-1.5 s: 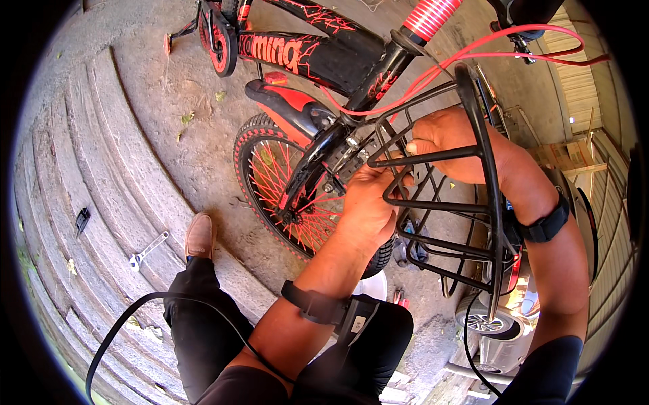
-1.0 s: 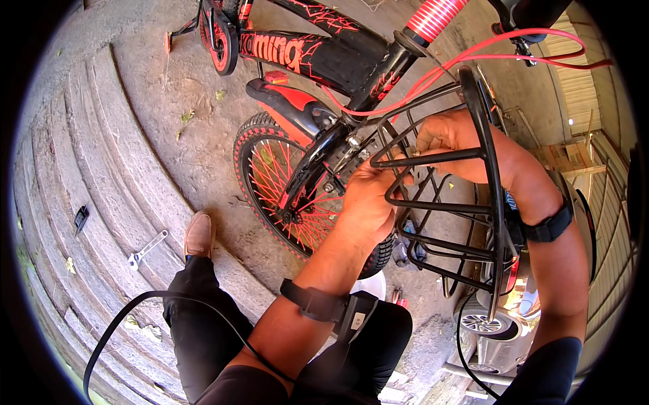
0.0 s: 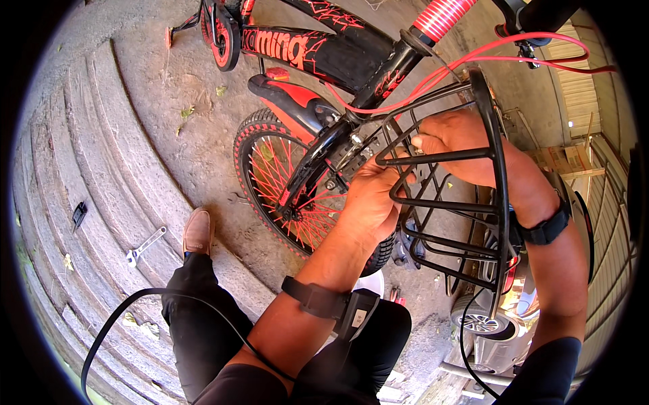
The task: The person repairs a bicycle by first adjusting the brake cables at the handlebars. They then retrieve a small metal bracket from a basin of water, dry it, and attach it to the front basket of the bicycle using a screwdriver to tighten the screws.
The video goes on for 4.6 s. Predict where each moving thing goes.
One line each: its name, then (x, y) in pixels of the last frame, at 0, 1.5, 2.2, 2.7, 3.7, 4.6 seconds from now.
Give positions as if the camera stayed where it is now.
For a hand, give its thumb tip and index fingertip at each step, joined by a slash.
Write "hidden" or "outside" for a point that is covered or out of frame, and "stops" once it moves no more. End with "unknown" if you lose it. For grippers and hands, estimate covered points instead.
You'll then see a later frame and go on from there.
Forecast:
red and black bicycle: (345, 83) (345, 83) (345, 83) (345, 83) (345, 83) (333, 91)
right hand: (433, 154)/(432, 144) (434, 152)/(436, 145) (436, 153)/(436, 145) (436, 153)/(435, 146) (432, 153)/(435, 147) (517, 209)/(511, 198)

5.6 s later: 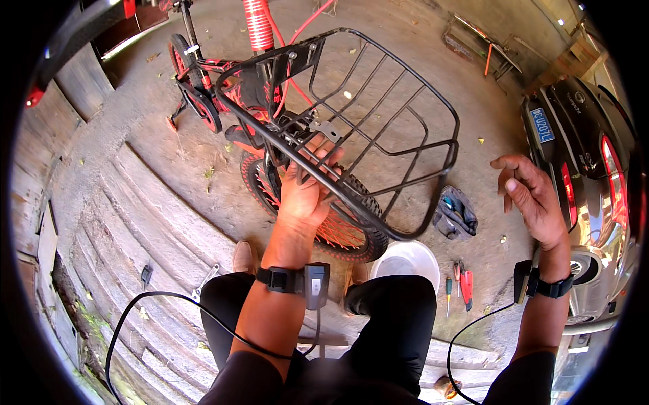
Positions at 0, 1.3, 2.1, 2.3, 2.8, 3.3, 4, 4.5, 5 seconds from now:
black wire bicycle basket: (350, 127) (394, 142) stops
red and black bicycle: (259, 111) (247, 120) stops
white plastic basin: (405, 267) (405, 267) (405, 267) (412, 278) (418, 273) (435, 263) (469, 263) (498, 286) (496, 300)
small metal bolt: hidden hidden hidden hidden hidden (424, 272) (424, 272) (393, 274) (355, 274)
left hand: (321, 155)/(319, 141) (192, 256)/(189, 241) (175, 253)/(171, 241) (176, 246)/(171, 235) (180, 248)/(175, 237) (186, 249)/(181, 236) (235, 252)/(231, 241) (435, 320)/(441, 311) (410, 309)/(415, 305)
right hand: (505, 181)/(496, 168) (421, 332)/(416, 334) (391, 318)/(384, 316) (387, 317)/(384, 314) (394, 306)/(388, 307) (408, 300)/(403, 297) (441, 308)/(435, 303) (451, 338)/(443, 328) (442, 351)/(438, 337)

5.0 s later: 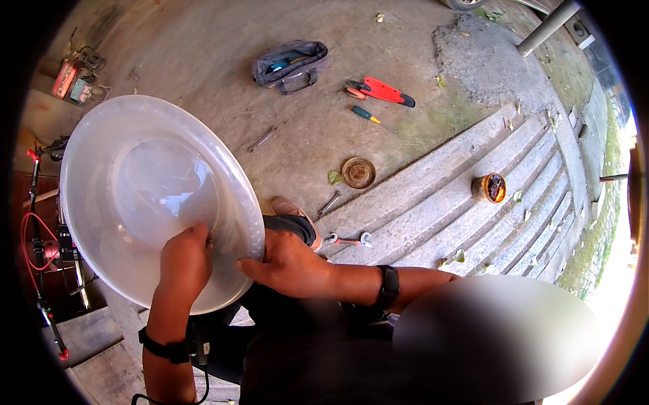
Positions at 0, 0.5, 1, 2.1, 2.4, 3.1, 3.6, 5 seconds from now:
white plastic basin: (162, 202) (167, 194) (362, 135) (415, 170) stops
small metal bolt: (210, 241) (192, 239) (158, 257) (185, 315) (186, 308) (196, 299) hidden (285, 219)
left hand: (208, 246)/(203, 242) (190, 243)/(190, 233) (156, 261)/(157, 255) (176, 313)/(174, 310) (173, 315)/(171, 312) (177, 319)/(173, 317) (185, 295)/(185, 291) (257, 151)/(268, 154)
right hand: (245, 266)/(243, 248) (249, 253)/(248, 243) (388, 186)/(383, 185) (425, 211)/(415, 222) (435, 194)/(439, 200) (360, 114)/(364, 99) (314, 162)/(318, 149) (424, 107)/(410, 109)

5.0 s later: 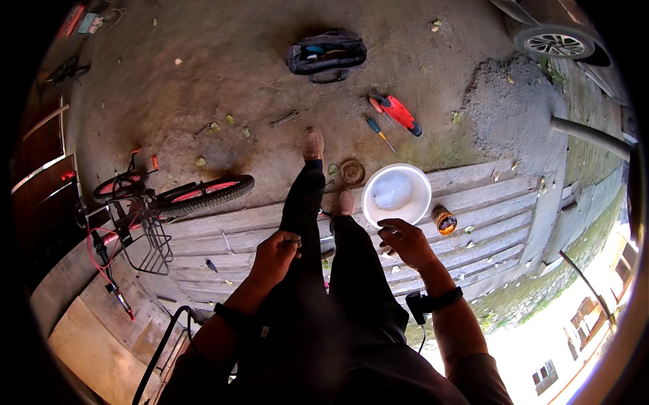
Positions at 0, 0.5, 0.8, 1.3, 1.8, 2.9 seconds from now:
small metal bolt: (297, 243) (262, 192) (261, 190) (331, 42) outside hidden
left hand: (295, 243)/(299, 238) (259, 193)/(264, 190) (258, 190)/(263, 189) (331, 45)/(329, 51) outside (120, 150)/(130, 165)
right hand: (383, 237)/(380, 226) (367, 141)/(364, 134) (362, 77)/(360, 79) (364, 7)/(346, 9) outside unknown

